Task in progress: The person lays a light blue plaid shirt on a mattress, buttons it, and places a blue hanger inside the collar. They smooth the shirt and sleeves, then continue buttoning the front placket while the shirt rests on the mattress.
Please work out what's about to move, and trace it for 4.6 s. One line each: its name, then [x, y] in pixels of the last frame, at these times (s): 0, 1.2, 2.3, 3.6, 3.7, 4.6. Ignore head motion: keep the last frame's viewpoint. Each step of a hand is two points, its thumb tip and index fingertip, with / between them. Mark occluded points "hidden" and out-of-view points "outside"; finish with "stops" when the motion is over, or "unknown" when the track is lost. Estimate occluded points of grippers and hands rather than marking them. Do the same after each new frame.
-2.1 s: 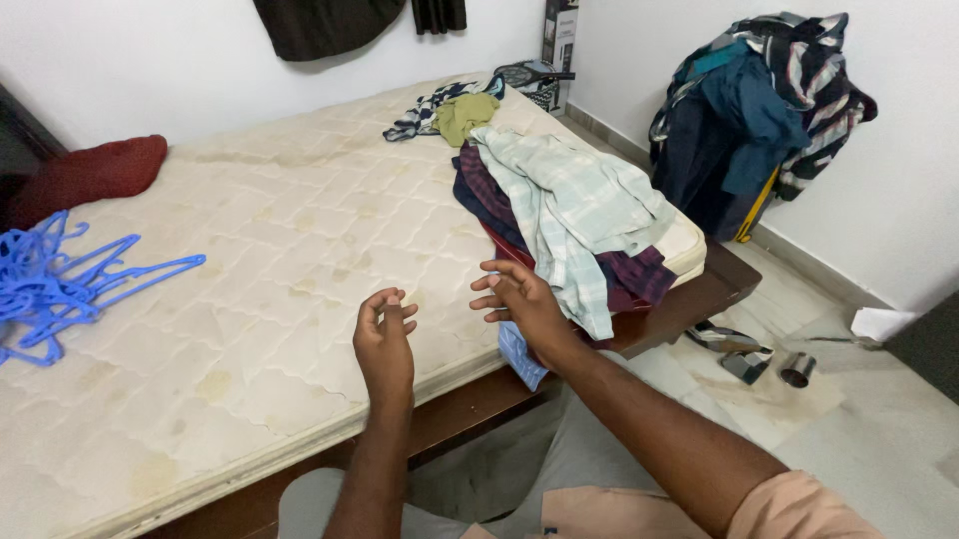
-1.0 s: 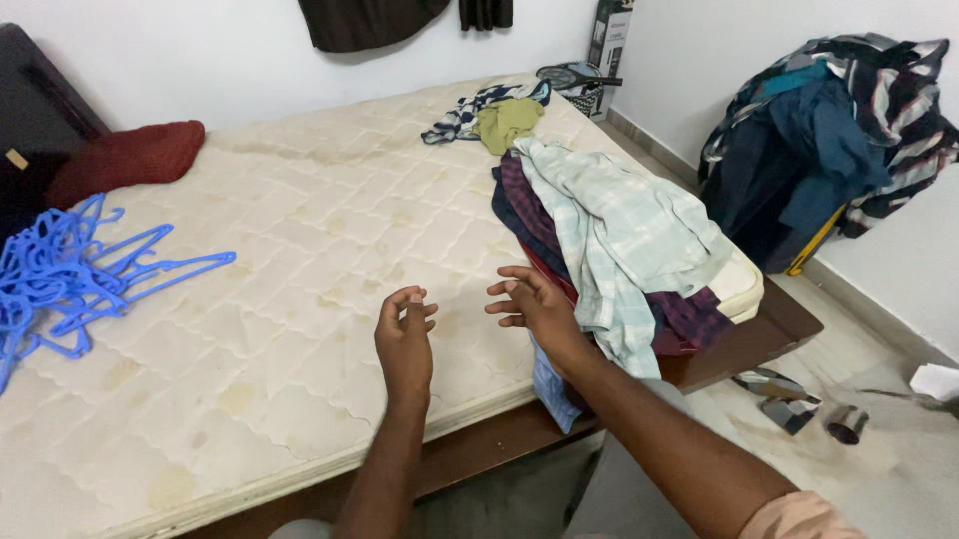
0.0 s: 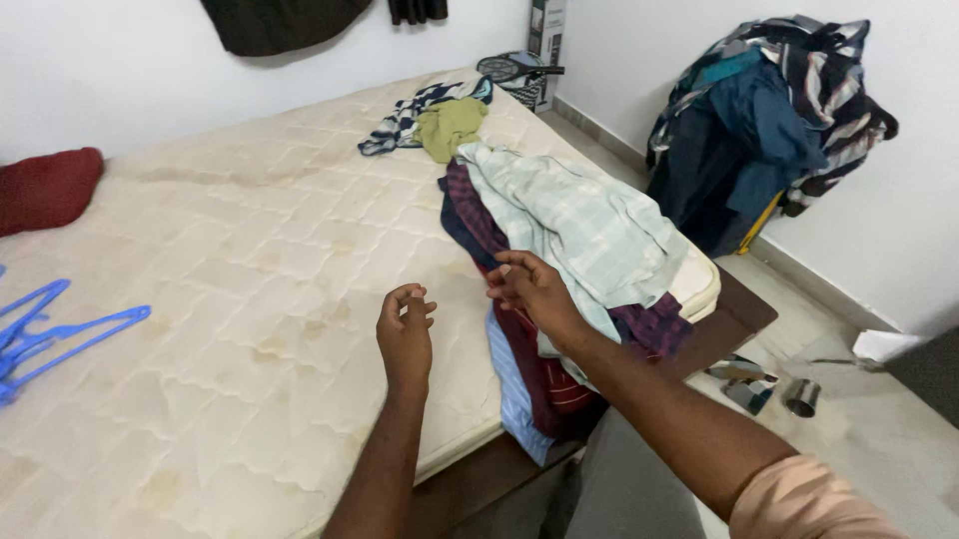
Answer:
light blue plaid shirt: [577, 232] [597, 227] [523, 344] [479, 333] [476, 324] [393, 276]
left hand: [417, 292]/[421, 287] [539, 239]/[535, 249] [411, 340]/[414, 337] [392, 293]/[385, 285] [362, 286]/[349, 276] [178, 101]/[158, 71]
right hand: [506, 266]/[497, 259] [614, 223]/[612, 218] [478, 502]/[461, 516] [440, 231]/[445, 235] [433, 205]/[438, 211] [440, 28]/[447, 9]

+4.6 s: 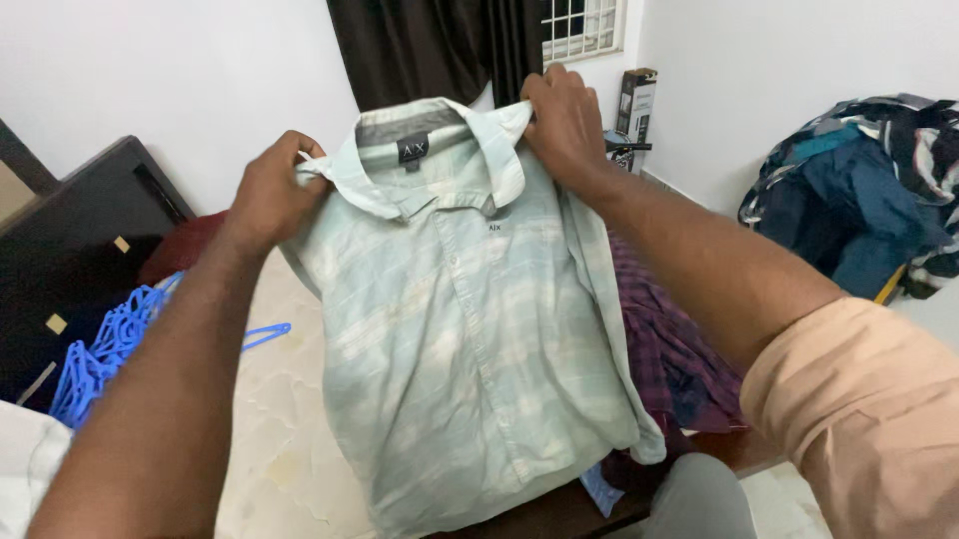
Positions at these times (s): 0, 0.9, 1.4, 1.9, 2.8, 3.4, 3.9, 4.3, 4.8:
light blue plaid shirt: [468, 322] [462, 261] [449, 292] [455, 346] [458, 377] [439, 377] [437, 373] [440, 383] [446, 396]
left hand: [325, 179]/[315, 159] [301, 127]/[247, 116] [235, 129]/[224, 146] [234, 181]/[235, 193] [328, 290]/[329, 295] [395, 324]/[393, 327] [419, 327]/[409, 303] [424, 325]/[421, 325] [427, 339]/[426, 339]
right hand: [524, 118]/[530, 104] [585, 51]/[567, 51] [548, 84]/[550, 85] [540, 148]/[532, 156] [487, 247]/[489, 248] [448, 307]/[447, 298] [433, 317]/[425, 297] [434, 325]/[433, 317] [432, 335]/[437, 331]

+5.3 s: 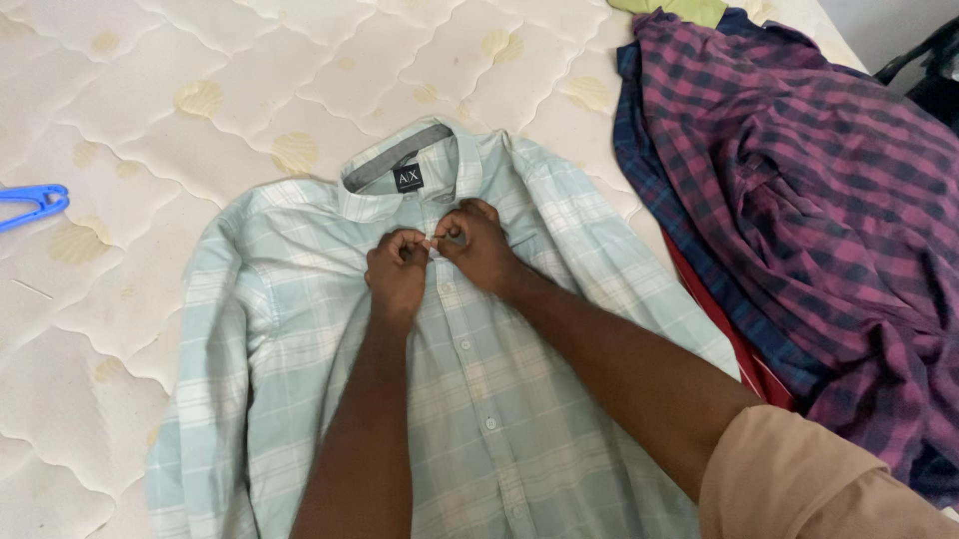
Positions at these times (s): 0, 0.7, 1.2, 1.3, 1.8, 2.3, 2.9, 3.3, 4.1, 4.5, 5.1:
light blue plaid shirt: [457, 352] [458, 352] [459, 362] [460, 363] [468, 382] [473, 383] [457, 352] [456, 343] stops
left hand: [423, 245]/[424, 243] [424, 245]/[425, 242] [411, 245]/[411, 230] [386, 253]/[375, 230] [321, 307]/[316, 292] [289, 298]/[280, 288] [249, 196]/[231, 195] [281, 206]/[275, 211] [420, 221]/[414, 220] [416, 234]/[417, 233] [421, 236]/[423, 237]
right hand: [436, 245]/[441, 240] [437, 244]/[443, 242] [459, 232]/[448, 223] [489, 228]/[481, 211] [529, 248]/[529, 240] [547, 232]/[550, 221] [510, 145]/[517, 134] [502, 164]/[511, 152] [434, 220]/[435, 214] [429, 233]/[433, 228] [431, 235]/[432, 233]

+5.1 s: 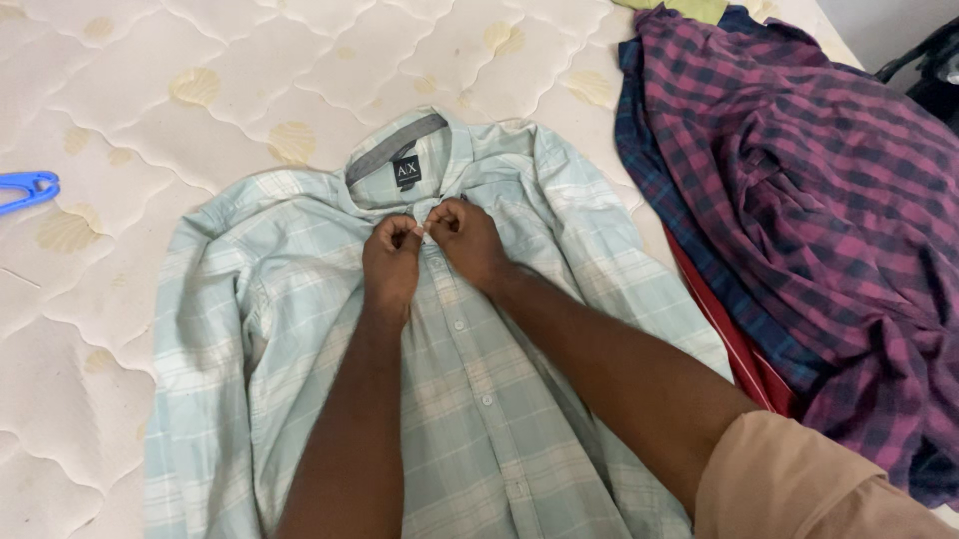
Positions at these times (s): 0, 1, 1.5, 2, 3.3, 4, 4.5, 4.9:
light blue plaid shirt: [453, 337] [458, 361] [471, 364] [463, 357] [452, 331] stops
left hand: [420, 229]/[422, 230] [317, 286]/[315, 285] [301, 286]/[299, 285] [273, 210]/[262, 216] [424, 213]/[418, 213] [418, 234]/[422, 232] [423, 234]/[424, 234] [432, 238]/[429, 236]
right hand: [430, 228]/[431, 226] [510, 239]/[509, 232] [532, 235]/[535, 231] [520, 164]/[526, 155] [440, 220]/[439, 214] [429, 233]/[435, 232] [435, 232]/[435, 233] [437, 236]/[434, 231]

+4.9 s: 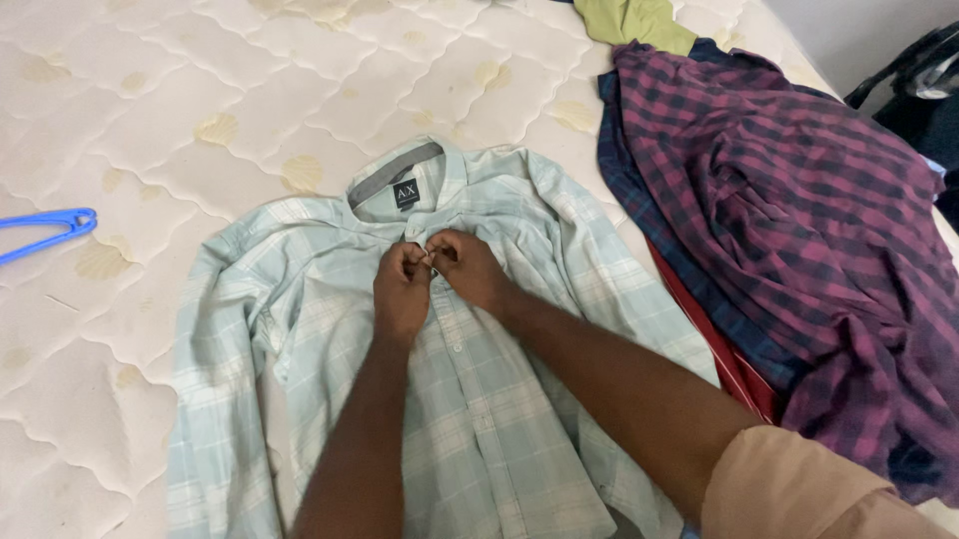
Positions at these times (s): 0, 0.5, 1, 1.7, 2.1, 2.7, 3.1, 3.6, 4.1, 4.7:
light blue plaid shirt: [447, 347] [463, 360] [466, 363] [439, 360] stops
left hand: [426, 262]/[423, 260] [370, 332]/[360, 322] [337, 285]/[330, 284] [376, 273]/[366, 258] [423, 258]/[417, 241] [420, 268]/[417, 267] [421, 268]/[418, 268] [416, 274]/[417, 270] stops
right hand: [432, 259]/[428, 255] [505, 289]/[497, 259] [514, 232]/[517, 227] [478, 241]/[478, 231] [444, 257]/[441, 238] [429, 263]/[431, 261] [425, 270]/[427, 269] [430, 272]/[426, 272] [428, 271]/[430, 274] [434, 272]/[433, 274]

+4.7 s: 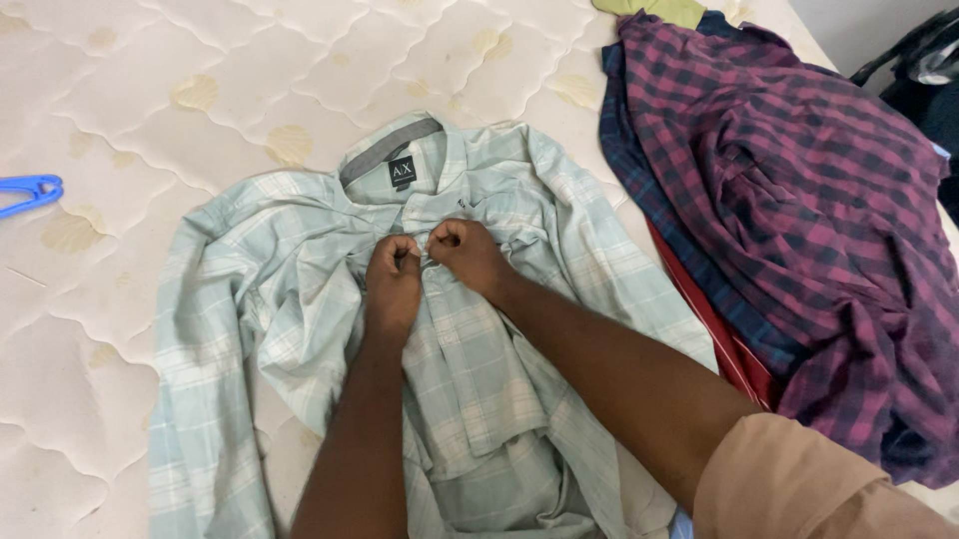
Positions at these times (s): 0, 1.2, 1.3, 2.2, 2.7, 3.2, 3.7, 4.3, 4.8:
left hand: [415, 250]/[416, 246] [316, 276]/[308, 262] [311, 264]/[301, 251] [407, 238]/[402, 238] [410, 255]/[409, 257] [412, 261]/[413, 259] [416, 268]/[414, 261] [343, 315]/[344, 301] [382, 273]/[374, 255]
right hand: [434, 248]/[432, 249] [498, 226]/[504, 224] [499, 217]/[503, 215] [429, 246]/[427, 235] [423, 257]/[425, 254] [423, 261]/[428, 259] [436, 264]/[427, 260] [487, 275]/[482, 267] [479, 255]/[474, 238]

